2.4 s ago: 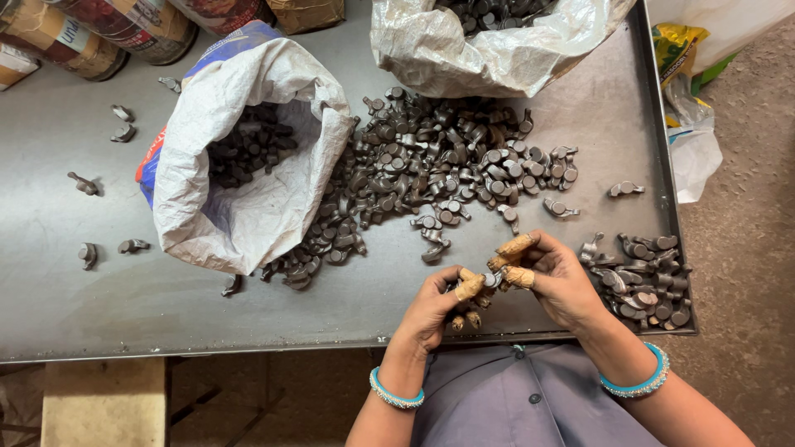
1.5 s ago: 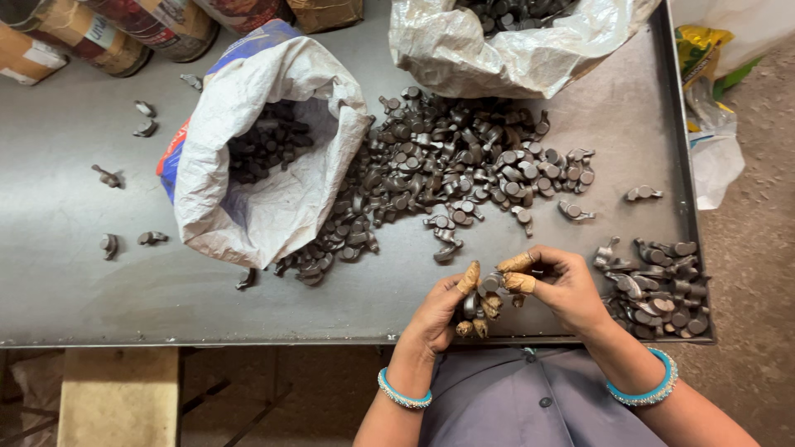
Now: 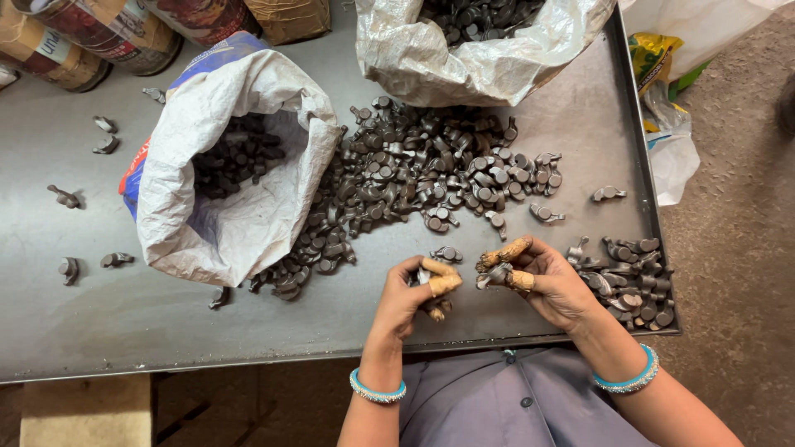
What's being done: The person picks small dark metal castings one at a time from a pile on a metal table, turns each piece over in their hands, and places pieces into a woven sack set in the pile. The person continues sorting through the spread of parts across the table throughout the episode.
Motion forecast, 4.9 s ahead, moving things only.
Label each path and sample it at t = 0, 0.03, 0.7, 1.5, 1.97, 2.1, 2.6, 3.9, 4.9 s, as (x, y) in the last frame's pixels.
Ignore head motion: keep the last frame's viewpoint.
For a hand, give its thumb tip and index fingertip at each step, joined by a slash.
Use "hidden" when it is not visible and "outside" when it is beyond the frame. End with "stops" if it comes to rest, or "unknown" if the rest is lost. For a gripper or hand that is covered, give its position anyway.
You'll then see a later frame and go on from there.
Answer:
handful of dark metal castings: (425, 278) (428, 281) (451, 325) (452, 315) (473, 34) outside hidden hidden hidden
small dark metal casting: (447, 255) (447, 255) (447, 255) (447, 255) (465, 262) (470, 264) (485, 271) (474, 304) (477, 295)
left hand: (452, 282)/(451, 272) (453, 284)/(453, 276) (460, 288)/(470, 289) (447, 280)/(461, 276) (438, 9)/(471, 17) outside (448, 263)/(440, 245) (448, 292)/(433, 272) (470, 300)/(442, 257)
right hand: (513, 274)/(510, 255) (512, 274)/(509, 255) (501, 279)/(488, 266) (472, 295)/(481, 273) (452, 289)/(437, 265) (451, 288)/(434, 266) (486, 283)/(473, 271) (488, 298)/(482, 279) (504, 290)/(503, 263)

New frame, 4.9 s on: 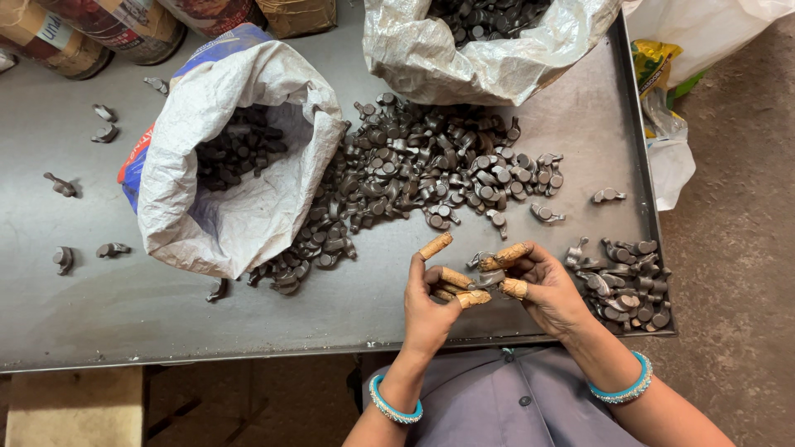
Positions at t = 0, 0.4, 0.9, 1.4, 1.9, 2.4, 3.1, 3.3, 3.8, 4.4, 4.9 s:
small dark metal casting: (488, 281) (468, 273) (383, 262) hidden hidden hidden hidden hidden hidden hidden hidden
small dark metal casting: (479, 260) (479, 260) (481, 261) (488, 274) (486, 276) hidden hidden hidden hidden hidden hidden
cluster of dark metal castings: (291, 267) (291, 267) (291, 267) (291, 267) (291, 267) (291, 267) (231, 262) (256, 264) (373, 259) (397, 270) (403, 259)
left hand: (472, 292)/(444, 249) (456, 284)/(452, 276) (421, 251)/(402, 225) (465, 279)/(466, 272) (466, 273)/(468, 274) (297, 281)/(276, 277) (215, 277)/(164, 213) (252, 274)/(235, 243) (366, 277)/(340, 227) (394, 305)/(337, 258) (411, 285)/(355, 253)
right hand: (507, 284)/(506, 256) (501, 285)/(501, 257) (498, 267)/(493, 246) (504, 273)/(500, 257) (502, 273)/(494, 265) (366, 299)/(355, 270) (257, 300)/(193, 254) (282, 305)/(231, 267) (396, 271)/(364, 273) (455, 305)/(443, 276) (451, 279)/(445, 257)

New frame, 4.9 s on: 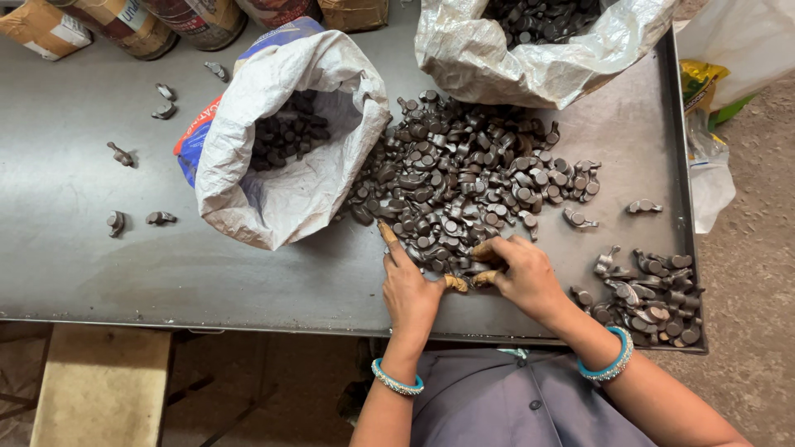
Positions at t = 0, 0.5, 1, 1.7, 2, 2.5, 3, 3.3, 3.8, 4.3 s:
small dark metal casting: (477, 267) (500, 277) (457, 284) hidden hidden hidden hidden hidden hidden hidden
handful of dark metal castings: hidden hidden hidden (416, 279) (405, 278) (419, 284) (434, 296) (438, 300) (468, 294) (468, 303)
small dark metal casting: hidden hidden hidden hidden (503, 283) (508, 283) (539, 272) (535, 274) (536, 272) hidden
left hand: (446, 277)/(391, 239) (488, 294)/(477, 255) (493, 282)/(491, 270) (393, 265)/(410, 268) (386, 267)/(399, 261) (401, 267)/(417, 266) (425, 266)/(443, 279) (467, 305)/(465, 289) (498, 295)/(498, 273) (462, 267)/(487, 285)
right hand: (489, 274)/(484, 250) (515, 276)/(510, 268) (520, 274)/(509, 283) (501, 286)/(490, 263) (515, 297)/(506, 278) (510, 293)/(515, 270) (558, 270)/(532, 259) (552, 269)/(537, 259) (557, 273)/(540, 257) (527, 279)/(522, 255)

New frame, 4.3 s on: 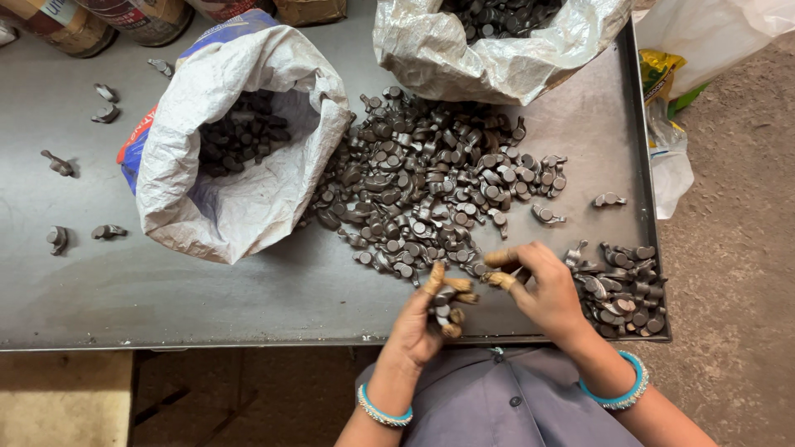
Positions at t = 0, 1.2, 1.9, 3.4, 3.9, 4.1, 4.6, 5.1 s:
handful of dark metal castings: (441, 307) (435, 299) (398, 294) (414, 301) (444, 304) (409, 260) (276, 192) (345, 283)
small dark metal casting: (481, 269) (502, 277) hidden hidden hidden hidden hidden hidden
small dark metal casting: hidden hidden (471, 276) (494, 282) hidden hidden hidden hidden
left hand: (433, 271)/(459, 287) (425, 262)/(452, 279) (381, 260)/(410, 270) (409, 265)/(431, 273) (456, 285)/(461, 275) (408, 235)/(414, 227) (247, 162)/(253, 143) (336, 258)/(347, 245)
right hand: (498, 281)/(493, 256) (516, 267)/(493, 264) (480, 284)/(474, 261) (510, 281)/(499, 263) (469, 306)/(475, 258) (459, 285)/(467, 242) (471, 262)/(456, 231) (499, 291)/(474, 269)

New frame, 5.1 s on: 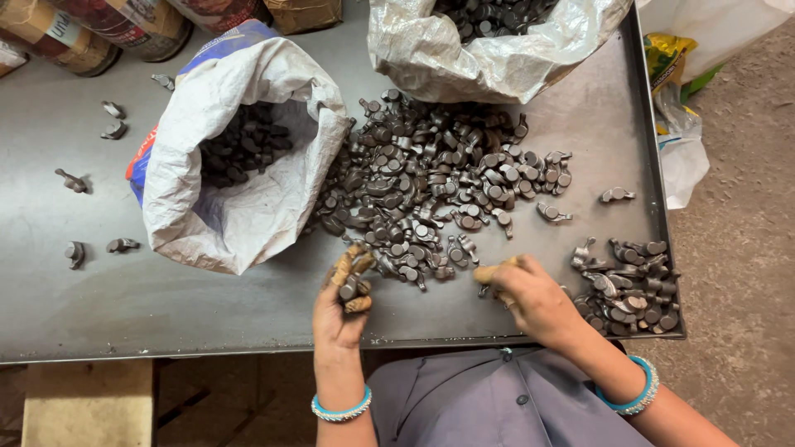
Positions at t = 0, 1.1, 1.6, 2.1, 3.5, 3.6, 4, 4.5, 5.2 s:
handful of dark metal castings: (352, 288) (444, 309) (466, 308) (435, 307) (456, 310) (461, 315) (462, 321) (463, 321) (365, 278)
small dark metal casting: (486, 287) (516, 269) hidden hidden hidden hidden hidden hidden hidden
small dark metal casting: hidden hidden hidden (481, 253) (492, 288) (490, 293) (493, 295) (490, 298) hidden
left hand: (341, 263)/(351, 250) (451, 287)/(455, 278) (450, 267)/(478, 282) (422, 276)/(447, 278) (470, 294)/(472, 284) (470, 292)/(475, 289) (468, 288)/(479, 288) (474, 293)/(482, 297) (336, 248)/(359, 225)
right hand: (505, 292)/(479, 271) (529, 277)/(504, 257) (494, 288)/(482, 269) (502, 255)/(499, 233) (516, 292)/(508, 274) (512, 293)/(505, 275) (513, 287)/(503, 274) (505, 289)/(496, 280) (472, 277)/(473, 255)

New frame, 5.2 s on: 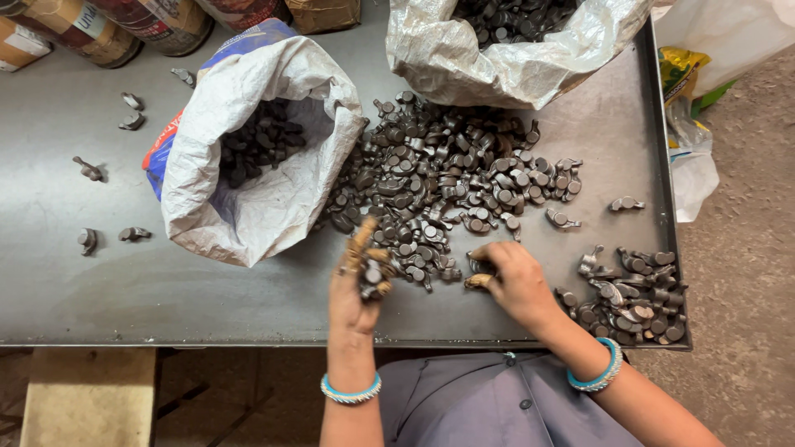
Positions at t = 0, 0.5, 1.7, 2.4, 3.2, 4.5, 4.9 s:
handful of dark metal castings: (373, 276) (423, 296) outside hidden hidden hidden hidden
small dark metal casting: (478, 264) (511, 284) hidden hidden hidden hidden hidden
small dark metal casting: hidden hidden hidden (448, 263) (488, 272) (492, 262) (489, 274)
left hand: (346, 244)/(369, 223) (415, 267)/(429, 264) (470, 29)/(503, 17) (411, 293)/(390, 244) (416, 291)/(402, 257) (335, 226)/(322, 206) (486, 281)/(475, 265)
right hand: (479, 280)/(481, 258) (523, 282)/(503, 244) (559, 259)/(574, 221) (468, 270)/(446, 249) (493, 290)/(492, 253) (498, 276)/(496, 249) (504, 286)/(504, 260)

